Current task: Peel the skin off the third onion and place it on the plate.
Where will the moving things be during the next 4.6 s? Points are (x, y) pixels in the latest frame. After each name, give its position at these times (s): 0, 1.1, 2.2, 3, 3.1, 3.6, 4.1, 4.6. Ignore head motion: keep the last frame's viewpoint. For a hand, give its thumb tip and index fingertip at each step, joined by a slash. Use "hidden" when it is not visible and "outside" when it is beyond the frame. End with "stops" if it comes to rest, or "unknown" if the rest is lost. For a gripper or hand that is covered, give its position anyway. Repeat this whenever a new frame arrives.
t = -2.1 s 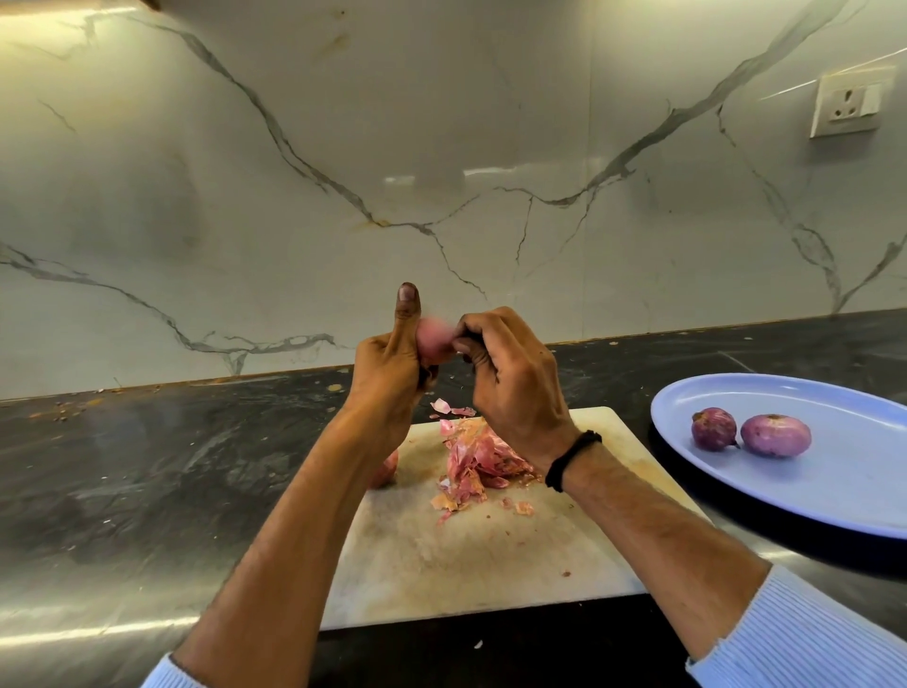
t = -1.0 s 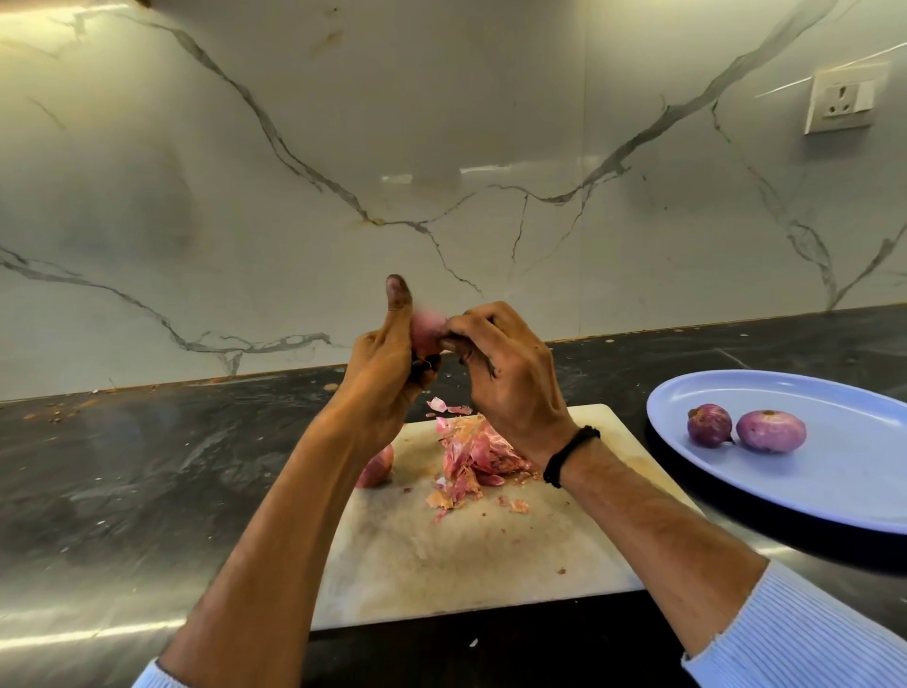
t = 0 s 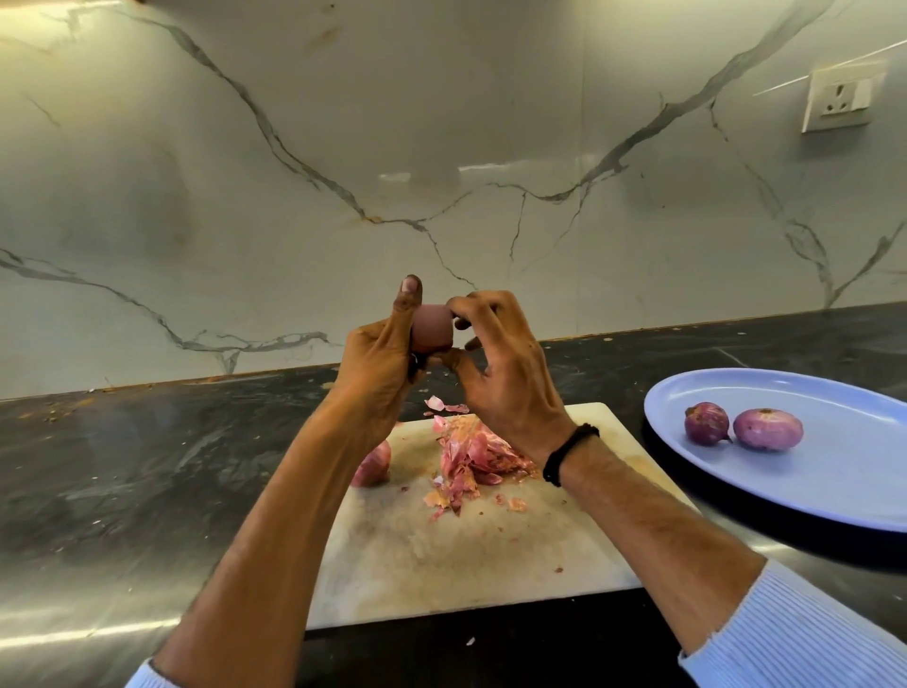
small red onion: (431, 329) (427, 335) (424, 331) (427, 331) (426, 329) (433, 332) (425, 324) (437, 310)
left hand: (414, 278)/(438, 331) (419, 289)/(444, 332) (411, 285)/(433, 334) (413, 287)/(442, 340) (412, 282)/(443, 333) (415, 287)/(442, 332) (400, 281)/(427, 318) (414, 287)/(443, 293)
right hand: (447, 352)/(451, 306) (445, 350)/(440, 315) (441, 346)/(446, 336) (454, 342)/(447, 329) (450, 345)/(450, 333) (452, 343)/(447, 323) (458, 329)/(462, 308) (448, 330)/(469, 293)

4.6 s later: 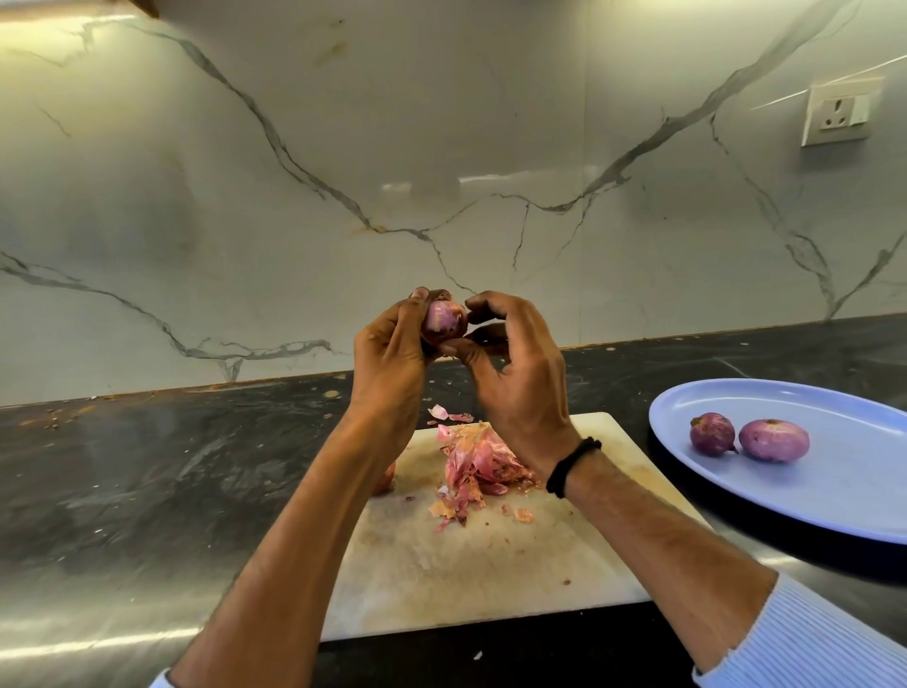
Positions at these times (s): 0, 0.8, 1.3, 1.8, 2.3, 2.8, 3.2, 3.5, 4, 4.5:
small red onion: (444, 319) (442, 332) (424, 332) (433, 337) (431, 337) (432, 341) (429, 334) (432, 342) (432, 344) (423, 337)
left hand: (421, 296)/(450, 302) (427, 297)/(451, 325) (399, 288)/(431, 320) (412, 288)/(454, 318) (409, 285)/(449, 318) (418, 287)/(455, 324) (402, 286)/(436, 321) (413, 286)/(450, 324) (413, 288)/(446, 339) (395, 286)/(424, 332)
right hand: (455, 339)/(475, 302) (469, 333)/(464, 320) (489, 344)/(479, 322) (441, 358)/(453, 321) (447, 356)/(459, 335) (441, 361)/(448, 325) (443, 348)/(458, 324) (456, 341)/(456, 321) (470, 341)/(468, 332) (469, 346)/(459, 330)

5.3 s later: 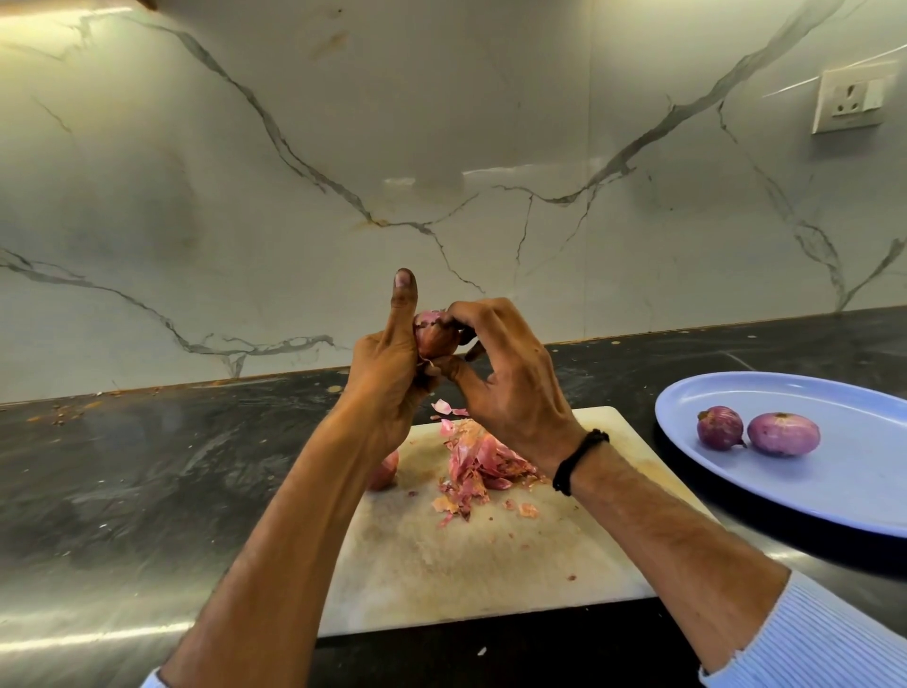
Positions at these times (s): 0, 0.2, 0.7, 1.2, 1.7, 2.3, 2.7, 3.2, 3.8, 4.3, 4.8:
left hand: (406, 273)/(447, 331) (417, 277)/(449, 328) (414, 282)/(449, 321) (428, 280)/(443, 326) (405, 277)/(427, 304) (418, 279)/(449, 306) (416, 283)/(442, 317) (421, 289)/(444, 309) (421, 288)/(440, 307) (431, 295)/(448, 323) (411, 288)/(436, 306)
right hand: (445, 358)/(450, 316) (443, 358)/(447, 309) (443, 352)/(457, 332) (467, 326)/(459, 308) (481, 330)/(477, 325) (447, 351)/(456, 304) (451, 345)/(462, 334) (450, 331)/(454, 293) (480, 327)/(480, 324) (448, 322)/(457, 321) (461, 340)/(451, 335)

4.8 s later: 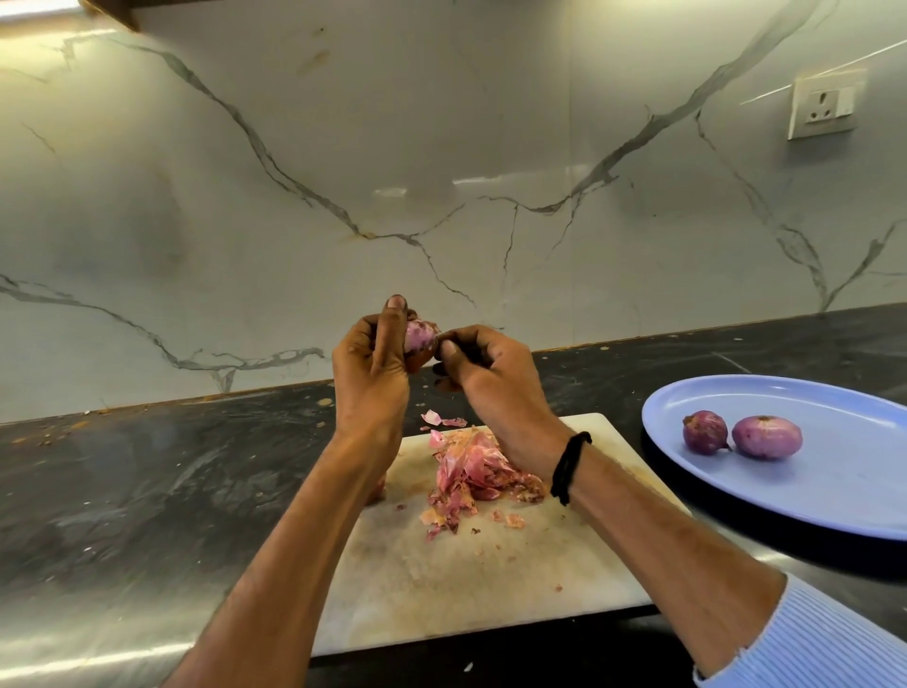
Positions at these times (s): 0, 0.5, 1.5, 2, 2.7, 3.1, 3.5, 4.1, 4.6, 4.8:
small red onion: (419, 338) (455, 324) (450, 336) (469, 335) (471, 347) (473, 346) (476, 342) (475, 351) stops
left hand: (393, 302)/(419, 318) (434, 322)/(434, 311) (432, 325)/(433, 314) (441, 338)/(445, 307) (440, 346)/(460, 312) (433, 342)/(444, 320) (446, 335)/(459, 311) (443, 354)/(465, 318) (448, 349)/(461, 320) (448, 354)/(468, 323)
right hand: (445, 351)/(435, 347) (469, 319)/(459, 301) (455, 335)/(452, 307) (488, 313)/(456, 312) (495, 314)/(460, 324) (496, 315)/(457, 326) (499, 309)/(463, 324) (498, 317)/(461, 331) stops

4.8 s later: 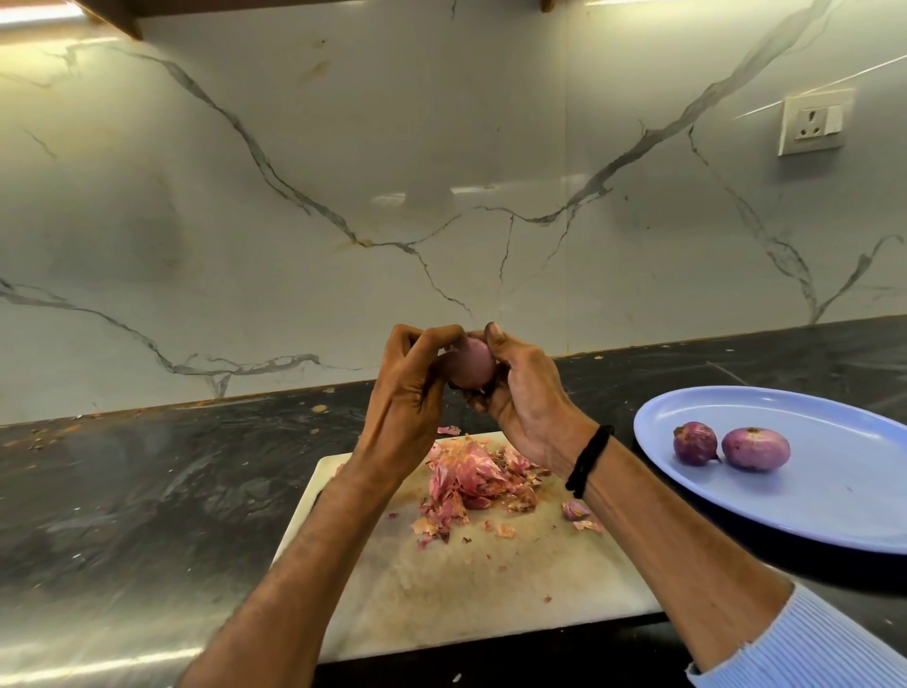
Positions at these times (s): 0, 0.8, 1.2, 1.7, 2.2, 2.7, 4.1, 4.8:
small red onion: (469, 362) (467, 361) (466, 351) (470, 343) (465, 347) (457, 350) (460, 345) (451, 351)
left hand: (442, 364)/(462, 334) (437, 363)/(457, 344) (425, 341)/(439, 335) (451, 344)/(444, 321) (442, 340)/(438, 327) (426, 339)/(442, 339) (445, 336)/(437, 318) (390, 351)/(396, 341)
right hand: (493, 329)/(456, 343) (487, 334)/(454, 345) (490, 332)/(456, 332) (492, 328)/(466, 320) (466, 341)/(459, 321) (464, 340)/(462, 321) (468, 333)/(449, 340) (463, 339)/(446, 333)

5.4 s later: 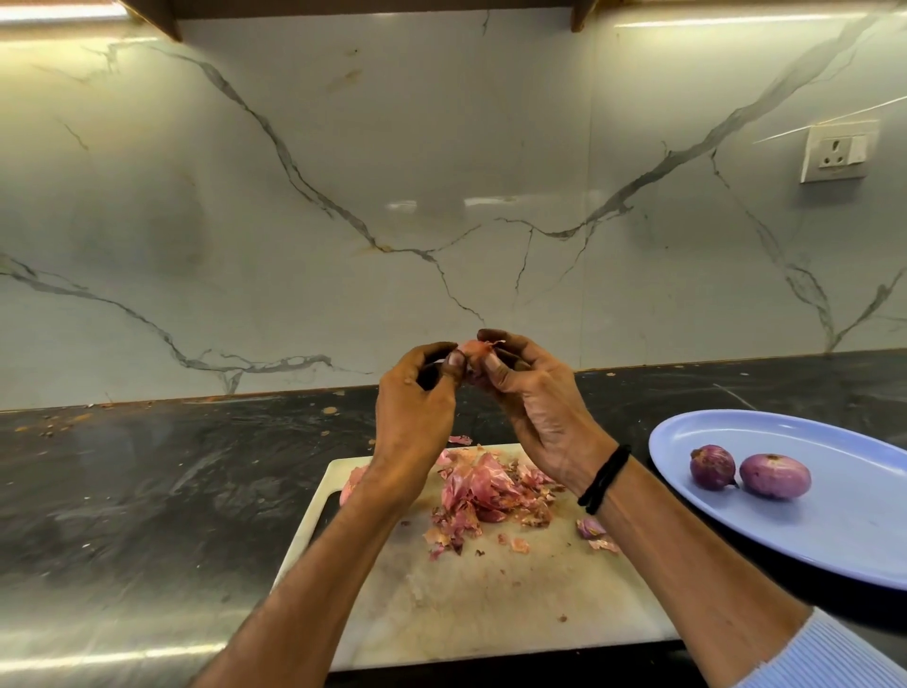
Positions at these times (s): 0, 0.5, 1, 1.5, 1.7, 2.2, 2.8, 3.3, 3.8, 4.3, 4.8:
small red onion: (475, 360) (474, 353) (464, 356) (462, 359) (461, 364) (463, 365) (460, 360) (452, 357) (456, 358) (459, 359) (463, 348)
left hand: (458, 355)/(456, 337) (471, 364)/(461, 333) (449, 368)/(448, 323) (446, 370)/(457, 330) (449, 371)/(464, 331) (450, 369)/(464, 336) (438, 370)/(458, 332) (430, 367)/(453, 333) (436, 368)/(459, 334) (438, 366)/(458, 330) (446, 350)/(454, 326)
right hand: (483, 361)/(482, 335) (488, 367)/(489, 337) (472, 366)/(484, 339) (458, 383)/(479, 336) (453, 392)/(478, 344) (458, 391)/(473, 353) (461, 380)/(483, 341) (473, 369)/(484, 364) (458, 382)/(469, 340) (468, 374)/(479, 346) (470, 371)/(480, 321)

